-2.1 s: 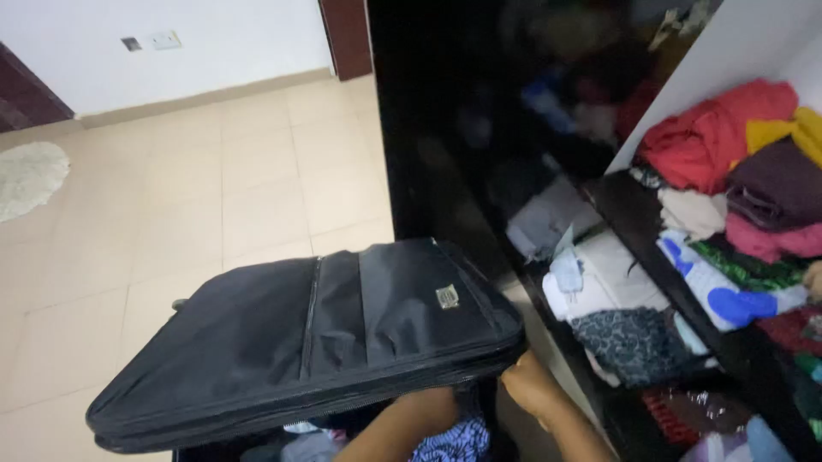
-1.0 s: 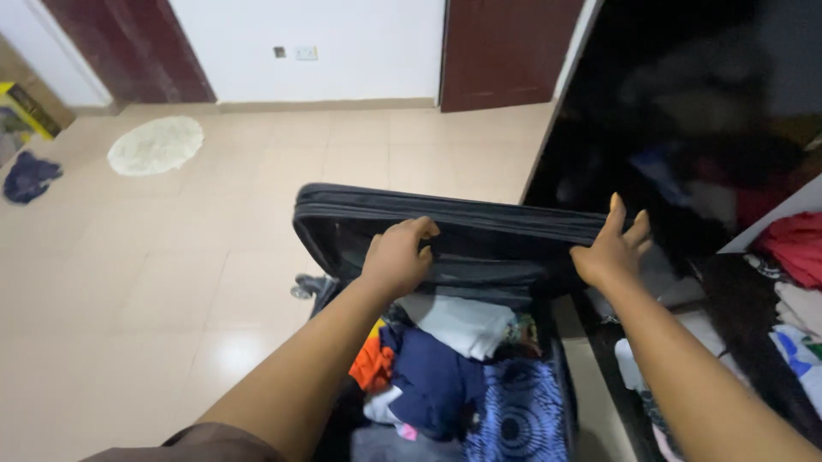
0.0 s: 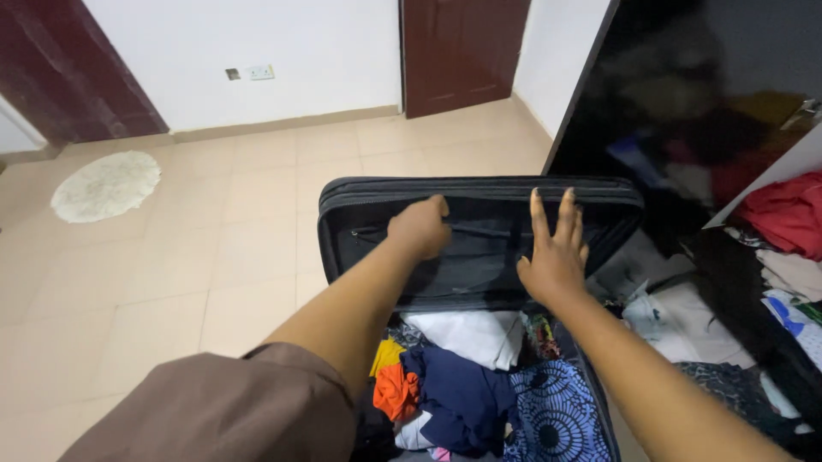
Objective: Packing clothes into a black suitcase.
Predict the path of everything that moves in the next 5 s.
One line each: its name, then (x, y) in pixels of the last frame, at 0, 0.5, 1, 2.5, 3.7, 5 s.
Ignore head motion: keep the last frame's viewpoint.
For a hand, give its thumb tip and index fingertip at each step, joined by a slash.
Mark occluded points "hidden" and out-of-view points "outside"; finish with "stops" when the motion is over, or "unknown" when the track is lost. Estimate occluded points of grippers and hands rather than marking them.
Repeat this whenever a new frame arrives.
black suitcase (lid): (478, 244) (483, 275) stops
navy blue garment: (460, 398) (460, 398) (460, 398) (460, 398) (496, 400) outside
left hand: (444, 229)/(441, 211) (450, 264)/(450, 245) (450, 352)/(446, 333) (415, 456)/(422, 442) (429, 450)/(433, 440) (438, 354)/(476, 393)
right hand: (516, 266)/(532, 193) (527, 298)/(542, 228) (530, 364)/(532, 326) outside/(481, 436) (525, 402)/(527, 405) (519, 404)/(500, 399)

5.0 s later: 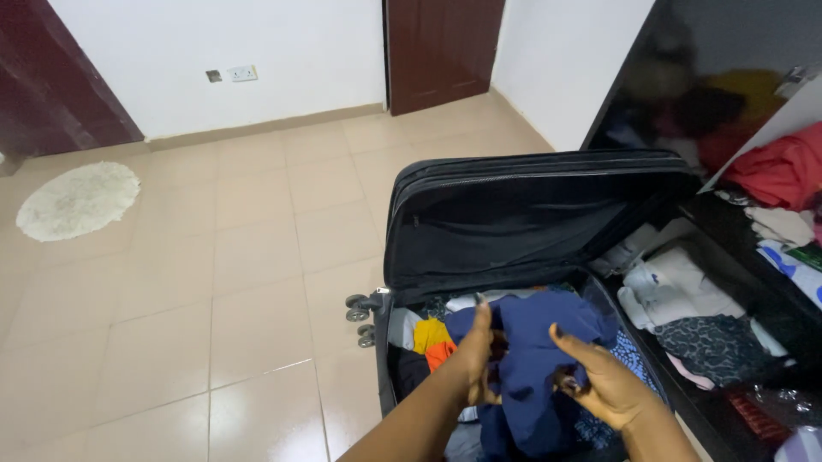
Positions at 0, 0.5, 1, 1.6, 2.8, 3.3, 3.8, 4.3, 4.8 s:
navy blue garment: (537, 362) (573, 401) (590, 385) (538, 376) (401, 338) (408, 339) (402, 333) (427, 323) (426, 314)
left hand: (480, 298)/(511, 337) (501, 326)/(493, 311) (505, 298)/(517, 299) (474, 299)/(490, 314) (491, 266)/(498, 279) (474, 291)/(489, 279) (472, 254)/(478, 258) (486, 286)/(471, 267) (478, 257)/(466, 233)
right hand: (564, 329)/(543, 330) (565, 373)/(553, 332) (552, 311)/(523, 319) (507, 313)/(493, 303) (500, 324)/(503, 317) (519, 267)/(496, 273) (480, 278)/(478, 274) (509, 266)/(529, 238) (512, 251)/(513, 240)

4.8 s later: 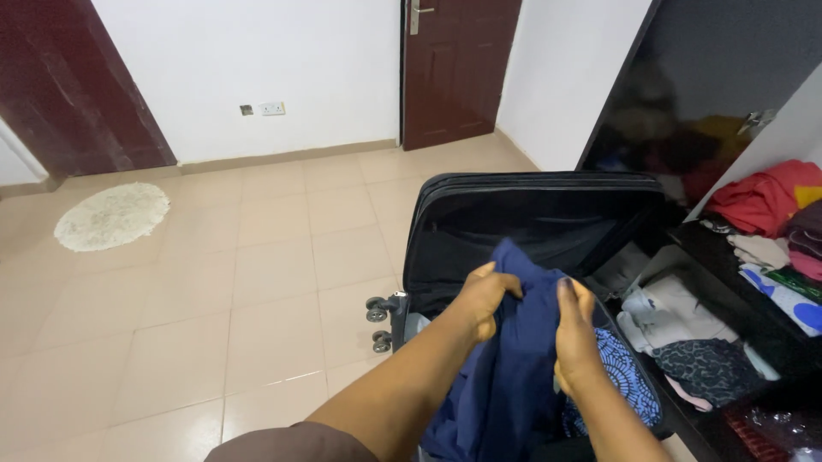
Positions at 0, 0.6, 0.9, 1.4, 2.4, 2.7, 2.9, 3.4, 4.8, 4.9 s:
navy blue garment: (511, 362) (516, 365) (526, 366) (528, 353) (524, 352) (521, 354) (516, 367) (523, 362) (548, 376) (543, 377)
left hand: (518, 292)/(504, 265) (527, 293)/(533, 293) (541, 320)/(550, 293) (505, 311)/(509, 288) (506, 268)/(497, 284) (508, 265)/(507, 280) (520, 276)/(512, 272) (501, 271)/(501, 262) (529, 313)/(550, 327) (539, 304)/(553, 307)
right hand: (561, 286)/(560, 274) (566, 295)/(557, 283) (599, 279)/(565, 287) (613, 290)/(617, 268) (643, 289)/(633, 284) (635, 288)/(624, 278) (606, 300)/(591, 296) (595, 306)/(565, 305) (651, 314)/(624, 300) (631, 312)/(598, 303)

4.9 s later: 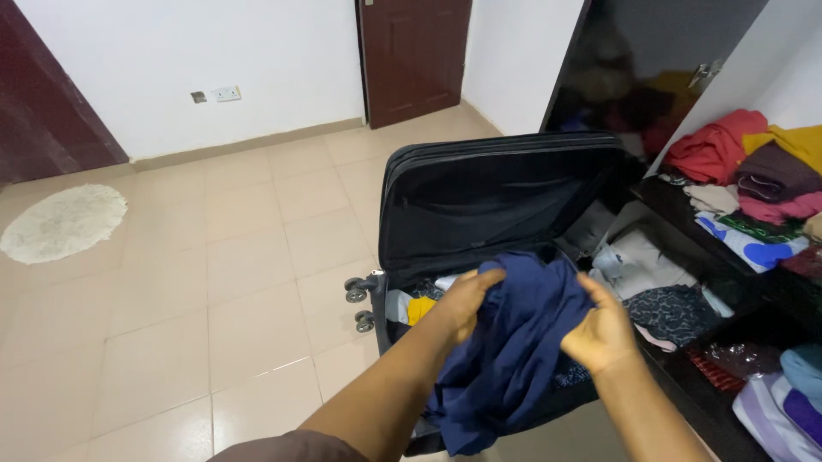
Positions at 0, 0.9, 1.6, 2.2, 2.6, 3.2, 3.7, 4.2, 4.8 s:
navy blue garment: (511, 344) (506, 313) (503, 320) (498, 324) (522, 324) (554, 309) (543, 335) (556, 334) (531, 334)
left hand: (502, 273)/(516, 275) (468, 243)/(479, 239) (429, 238)/(435, 234) (405, 245)/(399, 248) (412, 229)/(411, 234) (449, 222)/(445, 190) (491, 198)/(436, 172) (574, 263)/(571, 281) (572, 283)/(570, 279)
right hand: (589, 273)/(559, 267) (609, 280)/(588, 272) (618, 289)/(610, 276) (630, 291)/(627, 280) (675, 285)/(672, 268) (700, 277)/(702, 255) (615, 318)/(568, 286) (614, 260)/(599, 236) (577, 285)/(572, 248)

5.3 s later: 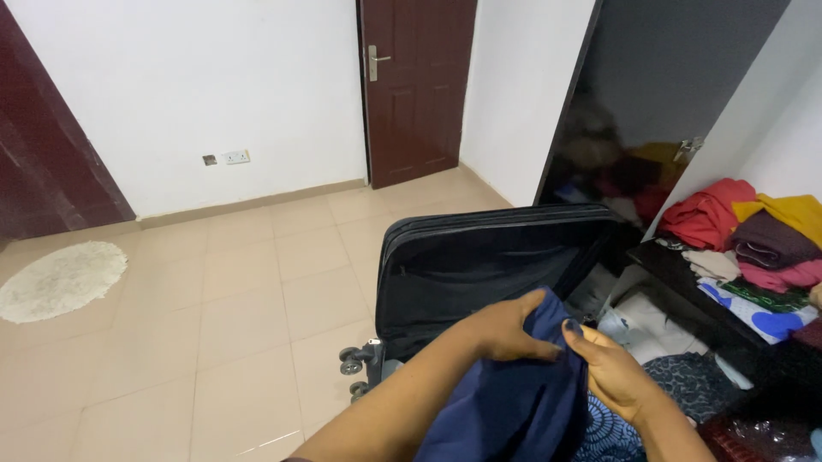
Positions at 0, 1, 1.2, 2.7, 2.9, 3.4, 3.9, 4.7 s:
navy blue garment: (514, 395) (523, 397) (521, 391) (524, 400) (529, 398) (533, 408) (535, 430) (639, 461)
left hand: (552, 354)/(541, 305) (494, 321)/(507, 318) (518, 309)/(532, 317) (553, 331)/(554, 317) (573, 346)/(543, 291) (537, 340)/(547, 331) (541, 350)/(537, 338) outside/(682, 439)
right hand: (564, 330)/(542, 329) (610, 329)/(569, 330) (589, 325)/(544, 328) (575, 305)/(550, 305) (591, 299)/(573, 299) (595, 306)/(578, 300) (550, 376)/(548, 350) (715, 369)/(683, 360)

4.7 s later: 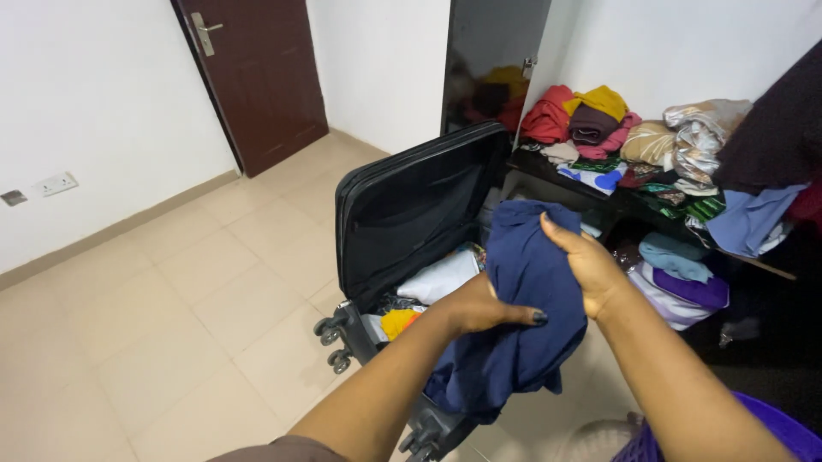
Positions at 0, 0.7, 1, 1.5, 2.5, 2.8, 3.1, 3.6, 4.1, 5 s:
navy blue garment: (520, 305) (583, 239) (602, 238) (598, 312) (572, 334) (577, 328) (564, 340) (540, 287) (502, 258) (506, 261)
left hand: (537, 320)/(542, 278) (620, 218)/(593, 188) (637, 169)/(614, 161) (602, 211)/(610, 242) (574, 248)/(563, 248) (575, 215)/(570, 215) (533, 241)/(531, 250) (497, 215)/(518, 246) (479, 187)/(483, 223) (504, 213)/(498, 203)
right hand: (547, 219)/(529, 223) (523, 331)/(531, 320) (553, 300)/(564, 270) (686, 262)/(640, 244) (624, 287)/(626, 283) (638, 259)/(625, 252) (626, 256)/(612, 253) (600, 201)/(581, 203) (537, 187)/(532, 184) (529, 189)/(519, 178)

